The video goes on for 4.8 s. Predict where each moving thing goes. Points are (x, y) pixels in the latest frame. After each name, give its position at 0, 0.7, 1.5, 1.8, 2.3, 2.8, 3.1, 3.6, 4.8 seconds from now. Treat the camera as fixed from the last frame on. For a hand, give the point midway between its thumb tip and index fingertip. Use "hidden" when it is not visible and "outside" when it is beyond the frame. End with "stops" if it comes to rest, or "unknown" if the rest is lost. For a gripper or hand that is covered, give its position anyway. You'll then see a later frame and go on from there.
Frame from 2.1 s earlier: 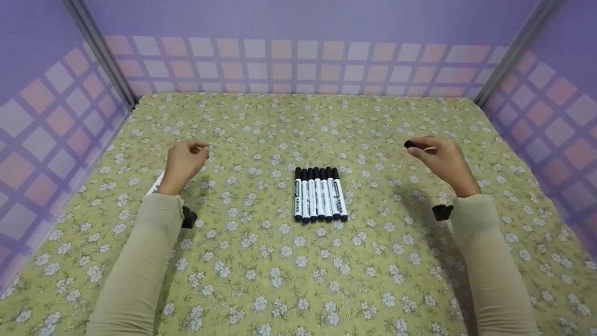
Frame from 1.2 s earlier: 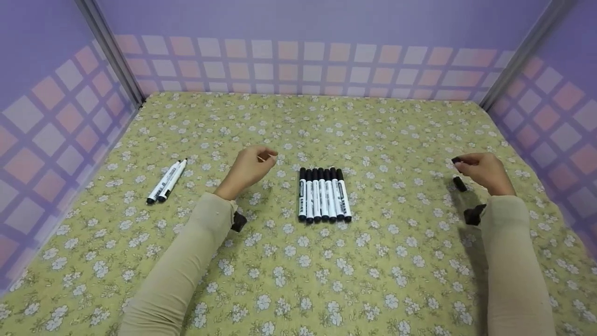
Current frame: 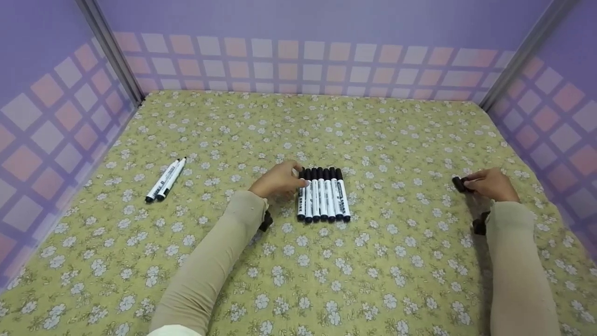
white marker pen: (301, 196) (301, 197) (296, 196) (293, 192) (285, 176) (286, 162) (288, 159) (293, 160) (308, 170)
black marker cap: (301, 174) (302, 173) (302, 172) (301, 168) (303, 157) (307, 153) (310, 152) (319, 158) (329, 170)
left hand: (303, 173) (300, 178) (298, 178) (296, 174) (294, 161) (294, 153) (297, 152) (304, 157) (315, 169)
right hand: (460, 178) (459, 178) (463, 176) (463, 172) (456, 161) (433, 149) (415, 145) (373, 148) (322, 169)

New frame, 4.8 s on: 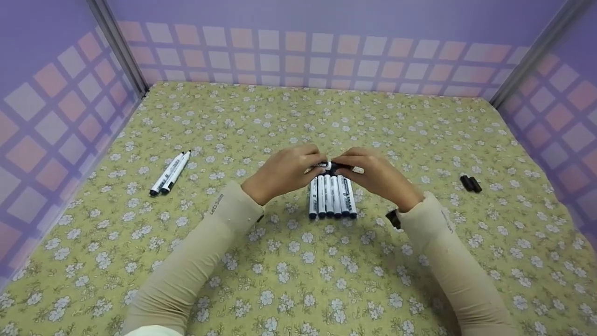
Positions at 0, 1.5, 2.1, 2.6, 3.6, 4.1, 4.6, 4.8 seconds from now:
white marker pen: (315, 166) (319, 165) (297, 151) (255, 138) (173, 150) (164, 164) stops
black marker cap: (338, 166) (345, 165) (355, 162) (359, 162) (362, 165) (363, 167) stops
left hand: (322, 165) (321, 163) (298, 148) (255, 135) (178, 141) (164, 157) stops
right hand: (330, 165) (341, 162) (349, 161) (353, 160) (357, 162) (357, 166) stops

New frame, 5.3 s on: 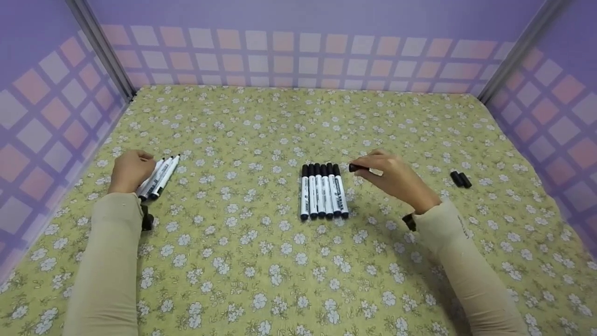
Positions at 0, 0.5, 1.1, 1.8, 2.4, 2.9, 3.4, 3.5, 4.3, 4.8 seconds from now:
black marker cap: (355, 168) (368, 161) (398, 149) (433, 151) (462, 159) (473, 172) (473, 178) stops
left hand: (152, 156) (181, 141) (242, 141) (290, 159) (300, 169) (301, 173) (305, 179) (305, 180) (297, 180) (301, 176)
right hand: (349, 166) (362, 161) (392, 147) (428, 146) (457, 154) (467, 168) (468, 175) stops

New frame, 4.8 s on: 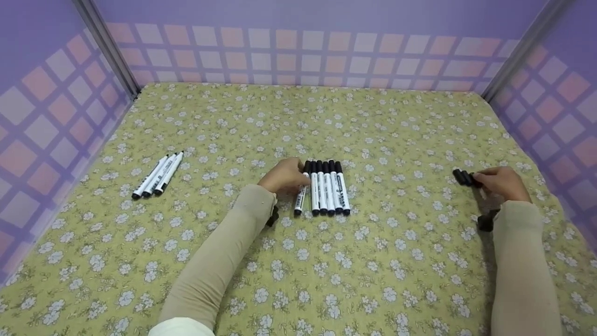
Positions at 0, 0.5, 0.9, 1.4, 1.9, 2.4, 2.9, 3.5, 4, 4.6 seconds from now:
white marker pen: (302, 190) (301, 186) (301, 179) (299, 168) (302, 160) (310, 166) stops
black marker cap: (308, 166) (311, 161) (315, 155) (322, 155) (327, 154) (334, 163) (336, 165) stops
left hand: (303, 173) (306, 167) (306, 160) (309, 156) (313, 152) (319, 162) stops
right hand: (471, 170) (474, 163) (465, 151) (432, 138) (381, 139) (340, 156) (328, 165) (329, 166) (329, 165) (334, 166)

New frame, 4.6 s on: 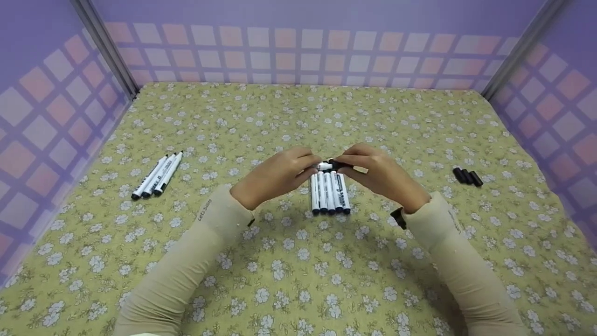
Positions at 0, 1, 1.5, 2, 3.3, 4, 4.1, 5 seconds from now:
white marker pen: (313, 168) (249, 151) (206, 157) (185, 159) (177, 165) (178, 171) (173, 176) (173, 176)
black marker cap: (339, 164) (346, 165) (348, 167) (352, 168) (355, 171) (357, 172) (358, 171) (403, 148)
left hand: (317, 165) (254, 146) (214, 145) (190, 148) (179, 163) (178, 158) (179, 155) (234, 144)
right hand: (334, 166) (338, 165) (341, 166) (347, 168) (349, 171) (352, 172) (353, 171) (398, 149)

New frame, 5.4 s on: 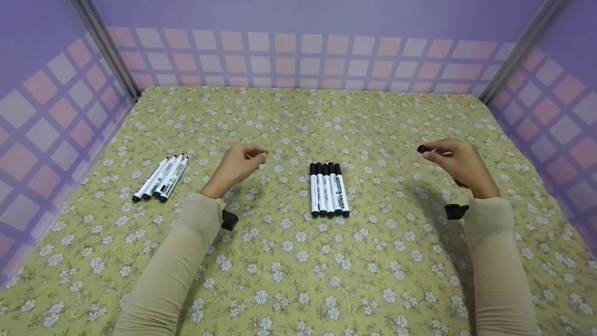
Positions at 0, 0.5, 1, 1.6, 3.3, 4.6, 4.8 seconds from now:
white marker pen: (314, 190) (314, 190) (314, 190) (314, 190) (310, 189) (298, 163) (298, 159)
black marker cap: (423, 148) (448, 150) (471, 160) (479, 176) (480, 182) (481, 184) hidden
left hand: (265, 151) (295, 159) (307, 164) (310, 169) (308, 175) (306, 151) (306, 150)
right hand: (419, 148) (444, 148) (467, 155) (475, 173) (479, 171) (442, 143) (425, 141)

